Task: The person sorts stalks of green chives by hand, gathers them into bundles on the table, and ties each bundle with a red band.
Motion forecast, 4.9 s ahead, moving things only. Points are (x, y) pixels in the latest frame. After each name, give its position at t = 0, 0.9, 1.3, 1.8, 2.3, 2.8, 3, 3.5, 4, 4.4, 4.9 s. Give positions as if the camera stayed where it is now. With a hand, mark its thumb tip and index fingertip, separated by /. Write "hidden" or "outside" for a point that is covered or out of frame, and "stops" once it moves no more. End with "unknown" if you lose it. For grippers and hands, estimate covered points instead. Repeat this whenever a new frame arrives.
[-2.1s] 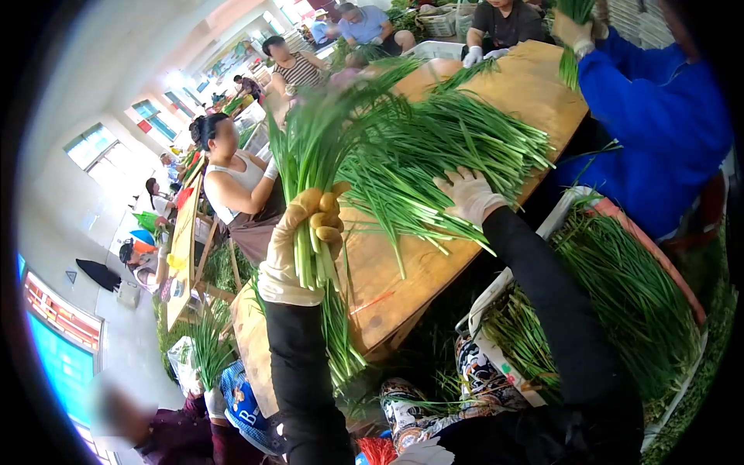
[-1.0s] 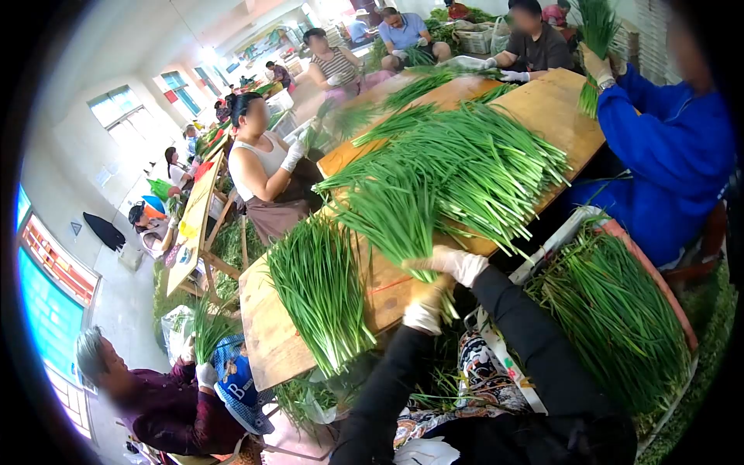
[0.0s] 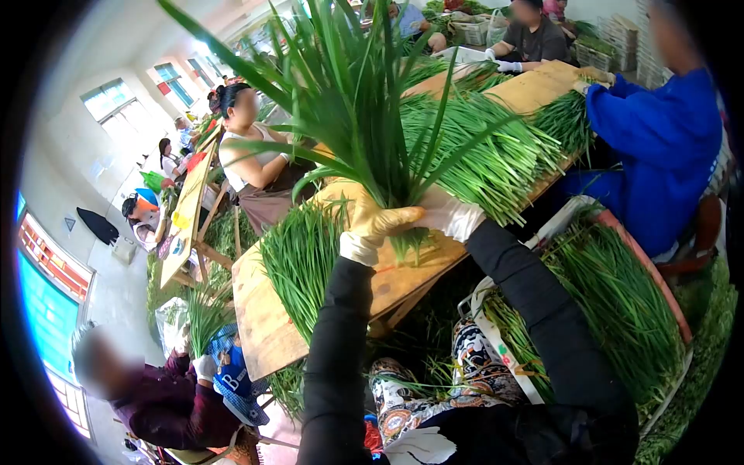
thick bunch of green chives: (378, 145) (316, 170) (353, 176) (433, 146) (396, 189) (327, 265) hidden hidden hidden hidden hidden
left hand: (423, 205)/(403, 162) (395, 189)/(380, 173) (413, 204)/(394, 178) (393, 162)/(387, 161) (421, 222)/(406, 210) (330, 248)/(284, 232) (344, 271)/(334, 244) (361, 289)/(362, 285) (369, 268)/(365, 242) (384, 251)/(380, 231) (376, 270)/(368, 248)
right hand: (390, 233)/(383, 170) (415, 233)/(408, 200) (412, 258)/(423, 210) (430, 254)/(424, 245) (403, 263)/(411, 239) (331, 309)/(334, 307) (330, 319)/(335, 320) (399, 376)/(389, 382) (396, 270)/(391, 256) (396, 262)/(390, 255) (394, 267)/(387, 262)

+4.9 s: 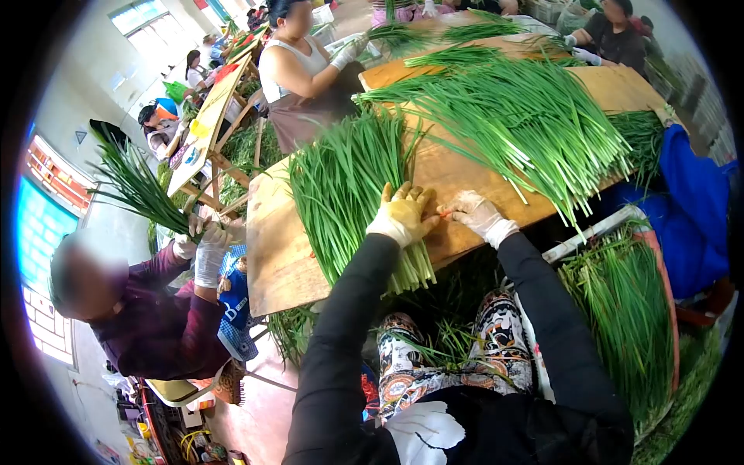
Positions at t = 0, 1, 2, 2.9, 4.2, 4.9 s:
small bunch of green chives: hidden hidden hidden (489, 127) (460, 131) (503, 70)
left hand: (433, 219)/(428, 191) (419, 243)/(427, 199) (426, 230)/(428, 201) (466, 216)/(457, 179) (480, 162)/(478, 154) (523, 134)/(496, 95)
right hand: (452, 220)/(445, 212) (417, 264)/(420, 260) (435, 245)/(432, 234) (522, 160)/(522, 147) (518, 146)/(495, 143) (499, 103)/(497, 45)

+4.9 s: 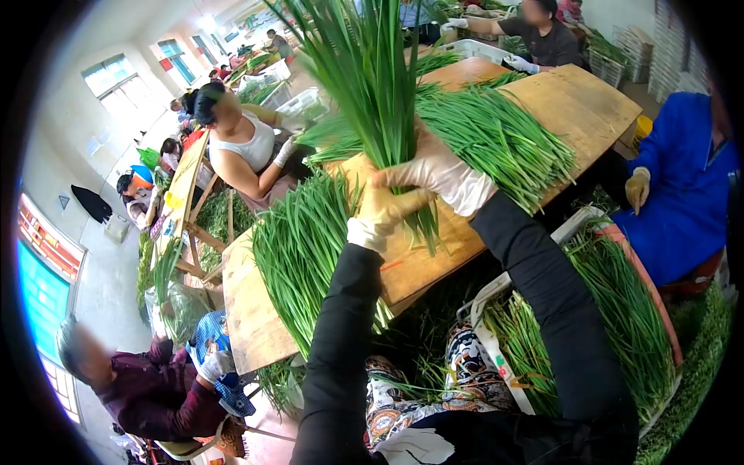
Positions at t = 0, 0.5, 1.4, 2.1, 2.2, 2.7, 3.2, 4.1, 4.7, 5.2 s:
small bunch of green chives: (389, 128) (356, 153) (419, 184) (394, 227) (396, 227) (396, 229) (413, 240) (305, 251) (307, 250) hidden
left hand: (424, 181)/(401, 147) (411, 191)/(392, 152) (392, 154)/(375, 151) (425, 264)/(443, 249) (424, 264)/(445, 248) (423, 272)/(445, 256) (447, 283)/(455, 274) (297, 307)/(291, 285) (331, 301)/(336, 285) (328, 296)/(333, 279)
right hand: (372, 171)/(376, 108) (424, 199)/(414, 115) (431, 245)/(433, 244) (462, 316)/(463, 285) (456, 320)/(455, 300) (495, 288)/(494, 289) (479, 289)/(471, 287) (292, 250)/(291, 250) (290, 259)/(306, 250) (372, 257)/(377, 263)

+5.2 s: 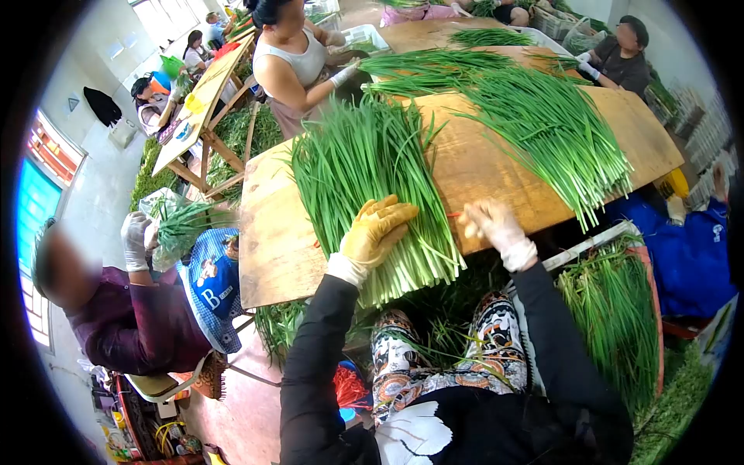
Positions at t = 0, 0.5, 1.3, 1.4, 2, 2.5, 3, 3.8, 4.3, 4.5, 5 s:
left hand: (404, 232)/(415, 213) (381, 212)/(391, 185) (371, 219)/(375, 186) (370, 219)/(375, 187) (398, 216)/(393, 178) (379, 225)/(366, 184) (380, 223)/(357, 182) (370, 219)/(373, 191) (381, 221)/(357, 183) (381, 221)/(360, 183) (380, 226)/(393, 202)
right hand: (462, 200)/(461, 208) (431, 250)/(438, 250) (397, 253)/(412, 264) (403, 251)/(416, 262) (427, 258)/(430, 270) (399, 243)/(401, 222) (417, 220)/(417, 218) (420, 232)/(417, 232) (431, 262)/(436, 266) (448, 306)/(450, 312) (429, 304)/(447, 307)

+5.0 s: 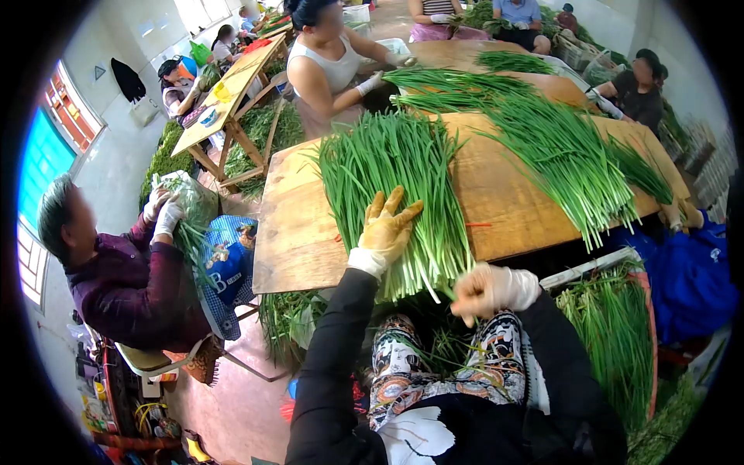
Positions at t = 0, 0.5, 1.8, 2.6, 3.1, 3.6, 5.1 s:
left hand: (404, 226)/(418, 205) (413, 221)/(406, 189) (392, 205)/(352, 188) (399, 216)/(370, 174) (406, 225)/(386, 182) (410, 255)/(385, 267) (498, 267)/(483, 222)
right hand: (448, 296)/(464, 301) (467, 224)/(470, 236) (391, 198)/(425, 188) (429, 314)/(419, 223) (414, 305)/(402, 235) (434, 279)/(451, 284) (574, 233)/(587, 229)

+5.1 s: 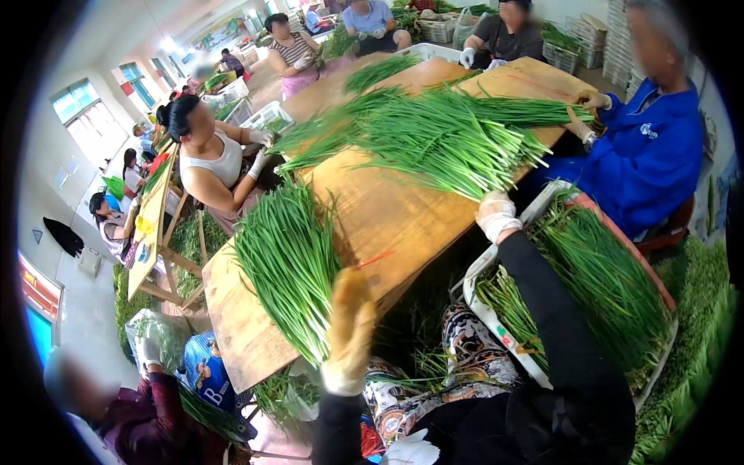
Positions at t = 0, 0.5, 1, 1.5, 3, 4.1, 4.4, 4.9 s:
small bunch of green chives: (448, 169) (426, 198) (422, 206) (403, 216) (349, 242) (397, 138) (403, 141) (404, 130)
left hand: (358, 313)/(331, 279) (437, 240)/(449, 246) (437, 243)/(444, 252) (423, 250)/(432, 257) (396, 259)/(397, 257) (433, 206)/(398, 170) (428, 208)/(405, 184) (423, 197)/(409, 177)
right hand: (482, 209)/(493, 197) (444, 249)/(453, 252) (449, 245)/(459, 234) (457, 241)/(453, 235) (413, 278)/(417, 272) (384, 177)/(373, 154) (391, 198)/(381, 165) (430, 185)/(390, 145)

